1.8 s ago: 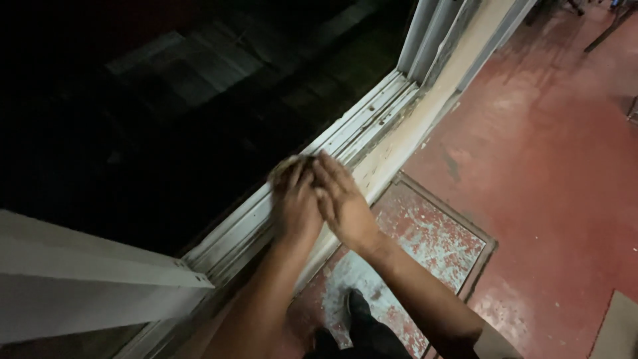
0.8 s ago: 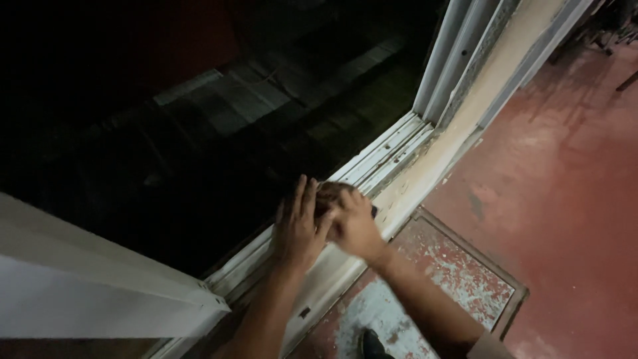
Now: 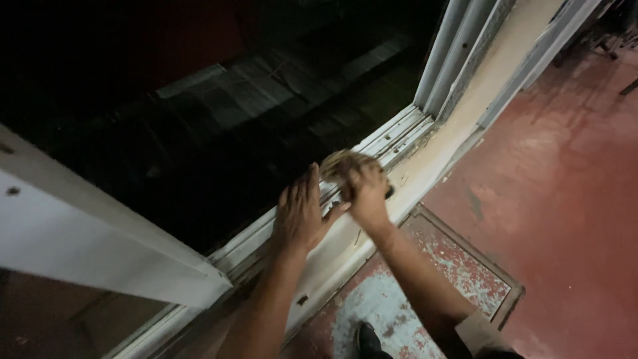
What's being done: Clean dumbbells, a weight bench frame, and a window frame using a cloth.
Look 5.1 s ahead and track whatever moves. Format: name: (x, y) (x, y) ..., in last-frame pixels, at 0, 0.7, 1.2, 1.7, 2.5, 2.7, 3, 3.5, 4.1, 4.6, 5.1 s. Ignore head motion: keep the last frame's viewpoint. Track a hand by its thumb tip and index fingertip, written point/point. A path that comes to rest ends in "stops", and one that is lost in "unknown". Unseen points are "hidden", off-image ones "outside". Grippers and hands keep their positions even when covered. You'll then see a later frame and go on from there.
dirty brown cloth: (351, 170) (336, 191) (349, 177) (354, 180) (413, 121) (412, 113) (403, 121) (410, 115) (401, 121) stops
left hand: (347, 206)/(311, 162) (331, 217)/(296, 178) (332, 219)/(299, 180) (333, 209)/(296, 175) (408, 162)/(382, 119) (408, 161)/(380, 117) (406, 167)/(380, 115) (408, 165)/(376, 114) (410, 163)/(380, 112) (408, 169)/(382, 111) (407, 166)/(386, 118)
right hand: (345, 188)/(343, 166) (337, 201)/(329, 190) (345, 186)/(339, 167) (351, 188)/(344, 170) (408, 133)/(407, 113) (408, 128)/(407, 108) (401, 137)/(394, 129) (409, 125)/(409, 108) (401, 136)/(394, 125) (401, 142)/(397, 126) (407, 134)/(407, 115)

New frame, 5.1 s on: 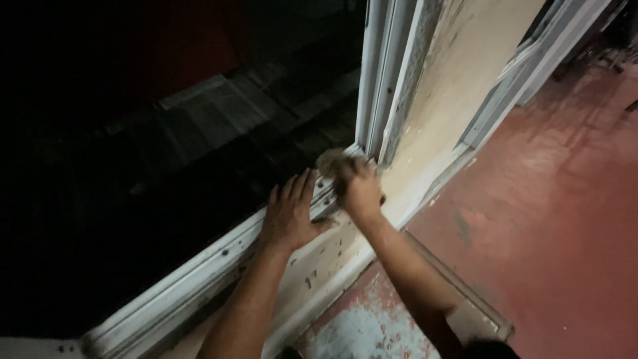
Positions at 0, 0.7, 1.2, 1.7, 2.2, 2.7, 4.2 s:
dirty brown cloth: (342, 168) (343, 153) (312, 173) (326, 175) (321, 179) (319, 184) (327, 172)
left hand: (336, 222)/(310, 169) (337, 221)/(289, 158) (317, 195)/(279, 157) (319, 194)/(300, 171) (311, 193)/(298, 169) (322, 197)/(307, 170) (356, 190)/(350, 168)
right hand: (344, 181)/(342, 161) (339, 166)/(340, 153) (319, 171)/(320, 158) (323, 178)/(317, 164) (322, 194)/(319, 182) (317, 201)/(312, 183) (341, 181)/(339, 167)

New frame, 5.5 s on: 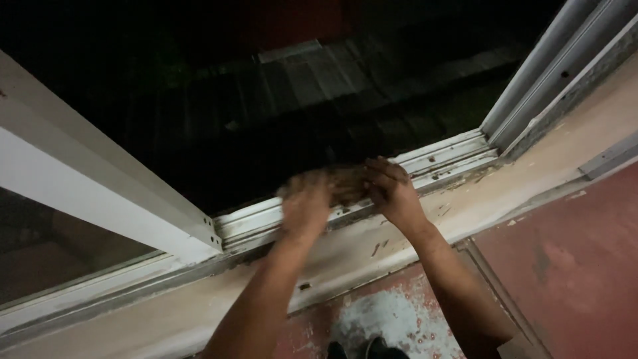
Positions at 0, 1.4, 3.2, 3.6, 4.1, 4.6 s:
dirty brown cloth: (344, 186) (301, 189) (290, 224) (333, 214) (291, 229) (273, 218)
left hand: (329, 188)/(321, 177) (290, 196)/(285, 177) (287, 238)/(279, 219) (330, 222)/(322, 208) (286, 241)/(275, 222) (268, 240)/(257, 213)
right hand: (369, 186)/(364, 172) (365, 167)/(356, 149) (372, 163)/(365, 151) (345, 192)/(336, 174) (310, 223)/(301, 189) (310, 223)/(306, 191)

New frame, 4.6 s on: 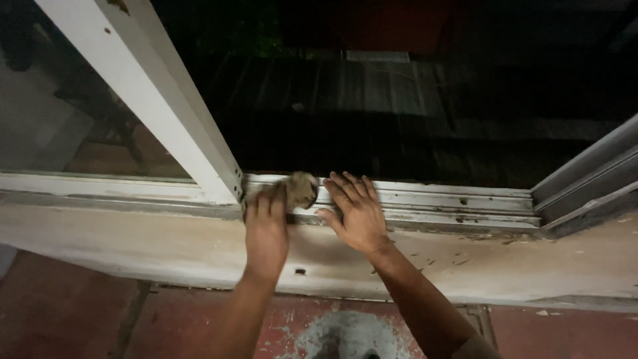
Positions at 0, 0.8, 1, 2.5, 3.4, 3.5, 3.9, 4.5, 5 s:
dirty brown cloth: (289, 192) (291, 177) (287, 177) (335, 165) (285, 174) (288, 180) (349, 187) (319, 201) (353, 159)
left hand: (277, 210)/(277, 182) (279, 195)/(275, 179) (289, 195)/(285, 177) (325, 173)/(328, 161) (291, 194)/(283, 178) (289, 194)/(281, 178) (297, 196)/(286, 174) (298, 195)/(286, 172) (312, 175)/(305, 167)
right hand: (319, 211)/(328, 181) (317, 212)/(329, 182) (319, 211)/(330, 181) (342, 197)/(354, 169) (297, 207)/(302, 172) (300, 207)/(303, 179) (340, 218)/(348, 205) (332, 231)/(318, 209) (368, 199)/(364, 181)

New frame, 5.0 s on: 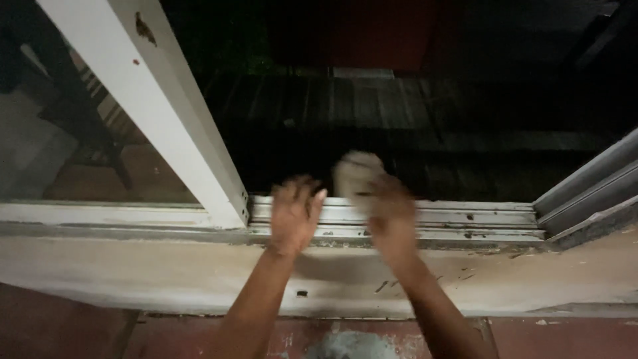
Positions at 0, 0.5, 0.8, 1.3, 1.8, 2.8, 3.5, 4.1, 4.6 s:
dirty brown cloth: (361, 179) (365, 190) (363, 196) (376, 192) (382, 208) (371, 204) (393, 206) (365, 202) (416, 203)
left hand: (321, 197)/(312, 188) (334, 207)/(322, 175) (333, 208)/(317, 175) (332, 206)/(316, 174) (342, 220)/(332, 183) (364, 219)/(353, 179) (369, 226)/(360, 191) (369, 222)/(351, 185) (372, 224)/(353, 187)
right hand: (377, 218)/(373, 200) (372, 209)/(366, 201) (373, 206)/(366, 195) (383, 200)/(380, 193) (392, 221)/(381, 206) (375, 226)/(367, 210) (404, 227)/(396, 210) (365, 226)/(359, 211) (423, 223)/(417, 208)

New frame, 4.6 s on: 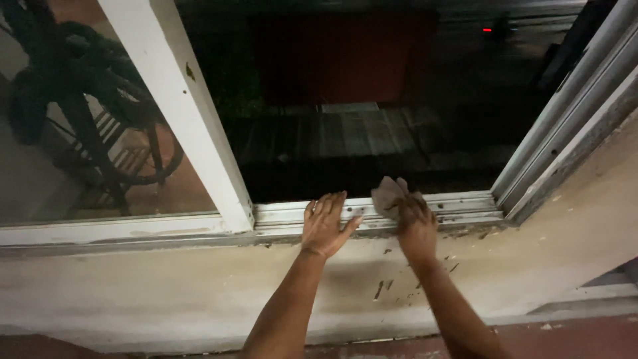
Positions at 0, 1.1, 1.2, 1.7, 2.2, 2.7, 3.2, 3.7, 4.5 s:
dirty brown cloth: (395, 198) (353, 199) (352, 188) (373, 190) (360, 215) (388, 218) (397, 218) (400, 215) (388, 221)
left hand: (359, 218)/(341, 190) (359, 218)/(337, 189) (359, 217)/(336, 188) (356, 215)/(338, 188) (357, 216)/(340, 189) (388, 251)/(369, 213) (386, 261)/(369, 217) (382, 270)/(366, 216) (376, 274)/(366, 217)
right hand: (403, 214)/(396, 202) (364, 223)/(356, 207) (360, 208)/(354, 190) (382, 209)/(376, 190) (358, 244)/(353, 231) (388, 245)/(387, 226) (398, 242)/(392, 231) (400, 235)/(393, 225) (391, 248)/(387, 232)

